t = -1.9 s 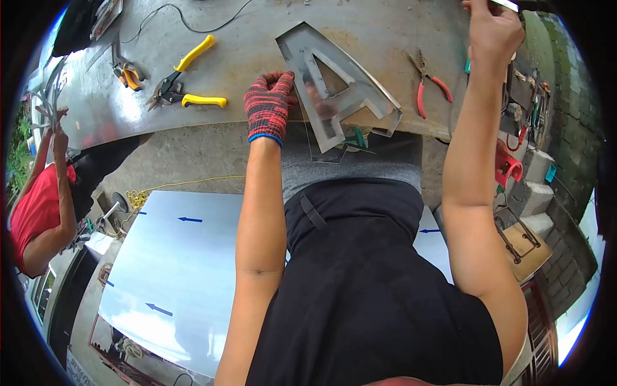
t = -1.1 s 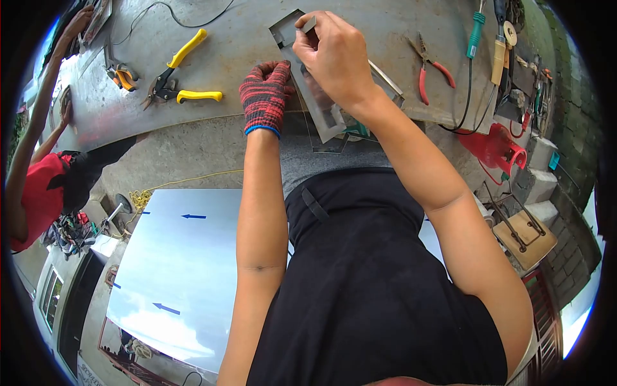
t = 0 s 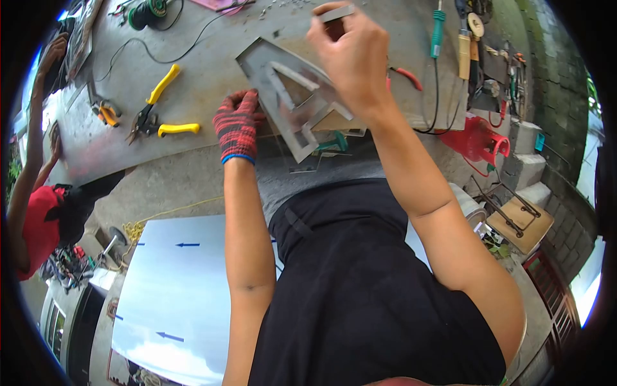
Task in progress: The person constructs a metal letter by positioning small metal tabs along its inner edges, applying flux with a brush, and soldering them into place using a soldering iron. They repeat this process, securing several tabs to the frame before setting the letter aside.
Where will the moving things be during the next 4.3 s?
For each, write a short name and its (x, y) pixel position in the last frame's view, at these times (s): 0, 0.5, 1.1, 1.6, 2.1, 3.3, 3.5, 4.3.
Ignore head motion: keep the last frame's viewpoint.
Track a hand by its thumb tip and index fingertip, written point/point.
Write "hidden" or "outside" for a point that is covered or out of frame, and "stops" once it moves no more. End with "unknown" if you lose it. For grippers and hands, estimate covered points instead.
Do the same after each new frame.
thin metal flux brush: (334, 14) outside stops
large soldering iron with wooden handle: (464, 33) (464, 33) (469, 28) (386, 72) (333, 100) (325, 98) stops
right hand: (314, 20)/(320, 21) outside (463, 47)/(467, 45) (424, 119)/(422, 81) (376, 134)/(364, 95) (372, 133)/(358, 95) (370, 130)/(357, 91) (371, 127)/(360, 91)

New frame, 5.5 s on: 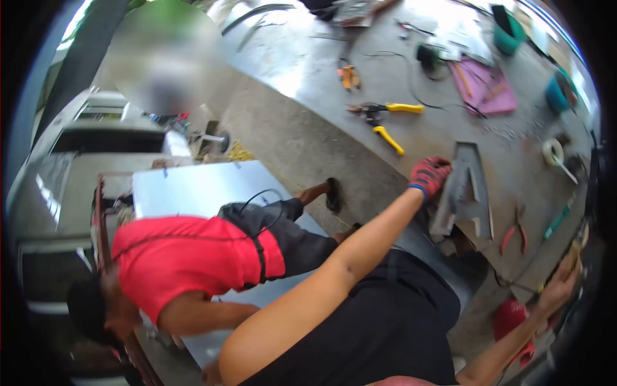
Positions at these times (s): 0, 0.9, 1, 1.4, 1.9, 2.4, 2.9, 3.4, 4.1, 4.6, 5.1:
large soldering iron with wooden handle: (578, 243) (572, 228) stops
left hand: (450, 168)/(447, 162) (449, 168)/(445, 163) (450, 169)/(446, 163) (451, 169)/(447, 163) (447, 175)/(439, 168) (443, 205)/(440, 191) (446, 200)/(442, 187) (446, 190)/(441, 179) (450, 191)/(444, 182) (446, 187)/(443, 183) (447, 179)/(442, 180)
right hand: (567, 260)/(577, 254) (560, 238)/(566, 241) (560, 238)/(566, 241) (559, 238)/(568, 238) (481, 211)/(486, 197) (467, 204)/(470, 199) (468, 202)/(471, 197) (454, 162)/(452, 147) (454, 162)/(452, 153) (465, 199)/(467, 187) (467, 204)/(465, 198)

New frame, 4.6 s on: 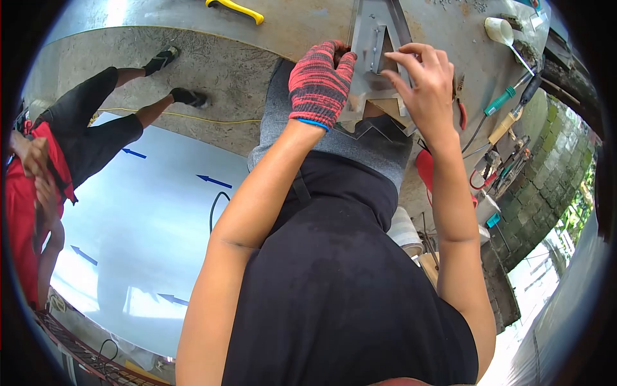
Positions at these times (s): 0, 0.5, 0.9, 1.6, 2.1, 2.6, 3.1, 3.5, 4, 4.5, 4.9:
thin metal flux brush: (522, 60) (522, 60) (522, 60) (522, 60) (522, 60) (522, 60) (519, 58) (524, 61) (519, 88) (433, 51) (428, 52)
left hand: (352, 56)/(343, 50) (352, 44)/(340, 45) (352, 44)/(342, 45) (352, 43)/(344, 45) (353, 44)/(344, 44) (350, 44)/(339, 44) (350, 40)/(338, 39) (351, 42)/(342, 42) stops
right hand: (390, 74)/(393, 56) (392, 79)/(388, 71) (395, 78)/(386, 70) (391, 29)/(394, 20) (379, 20)/(386, 14) (441, 29)/(445, 27) (513, 48)/(507, 49) (528, 54)/(525, 56) (503, 69)/(496, 69) (420, 45)/(418, 44) (413, 45)/(414, 43)

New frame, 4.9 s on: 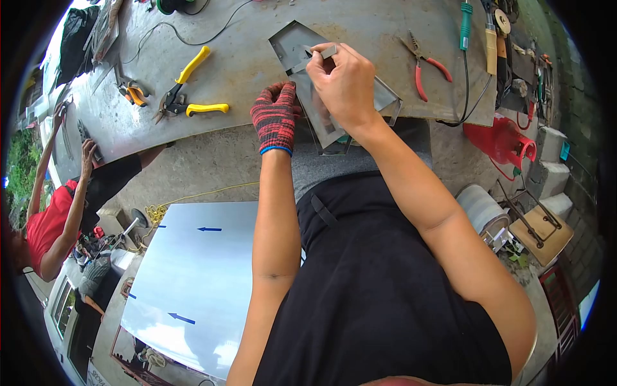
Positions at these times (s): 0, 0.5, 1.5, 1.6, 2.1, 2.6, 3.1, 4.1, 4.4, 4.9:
thin metal flux brush: (319, 57) (320, 54) (317, 55) (318, 56) (317, 55) (324, 47) outside outside stops
large soldering iron with wooden handle: (490, 23) (490, 23) (490, 23) (490, 23) (490, 23) (490, 23) (490, 23) (504, 23) (456, 60) (372, 117)
right hand: (316, 57)/(317, 53) (318, 54)/(319, 50) (315, 56)/(316, 53) (315, 57)/(316, 53) (313, 56)/(315, 53) (318, 47)/(319, 44) outside (501, 45)/(504, 41) (472, 111)/(474, 75) (404, 162)/(401, 123)

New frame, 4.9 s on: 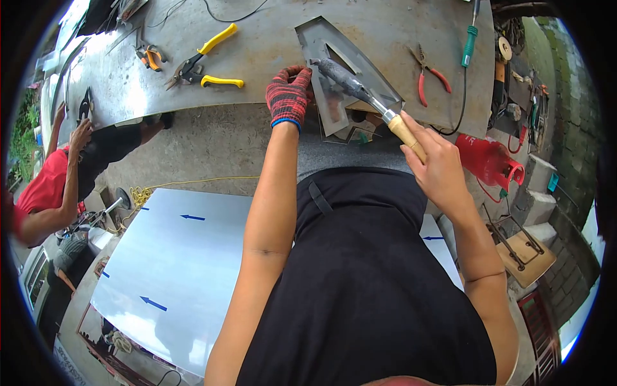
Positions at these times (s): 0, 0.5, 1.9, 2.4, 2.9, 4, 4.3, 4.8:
large soldering iron with wooden handle: (380, 107) (377, 103) (382, 96) (387, 94) (514, 60) (489, 44) stops
right hand: (406, 148)/(406, 112) (403, 144)/(401, 109) (410, 134)/(404, 98) (415, 134)/(411, 100) (510, 93)/(516, 86) (484, 59)/(492, 55) (504, 71)/(510, 69) (398, 101)/(397, 88)

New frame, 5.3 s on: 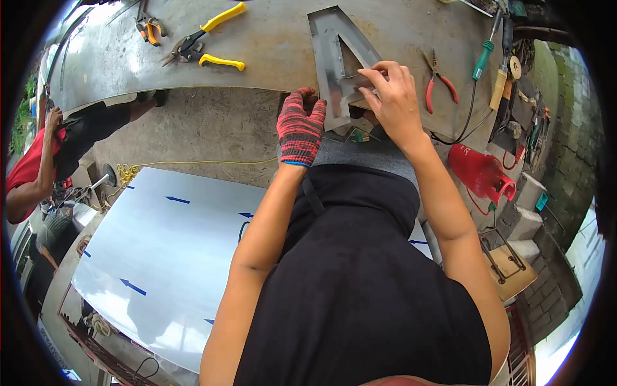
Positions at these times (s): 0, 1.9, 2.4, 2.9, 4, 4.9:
left hand: (321, 102)/(309, 93) (317, 74)/(311, 77) (317, 74)/(310, 77) unknown
right hand: (366, 90)/(365, 74) (354, 74)/(357, 70) (355, 74)/(358, 70) (355, 74)/(358, 70) (334, 27)/(341, 19) (326, 33)/(333, 24)

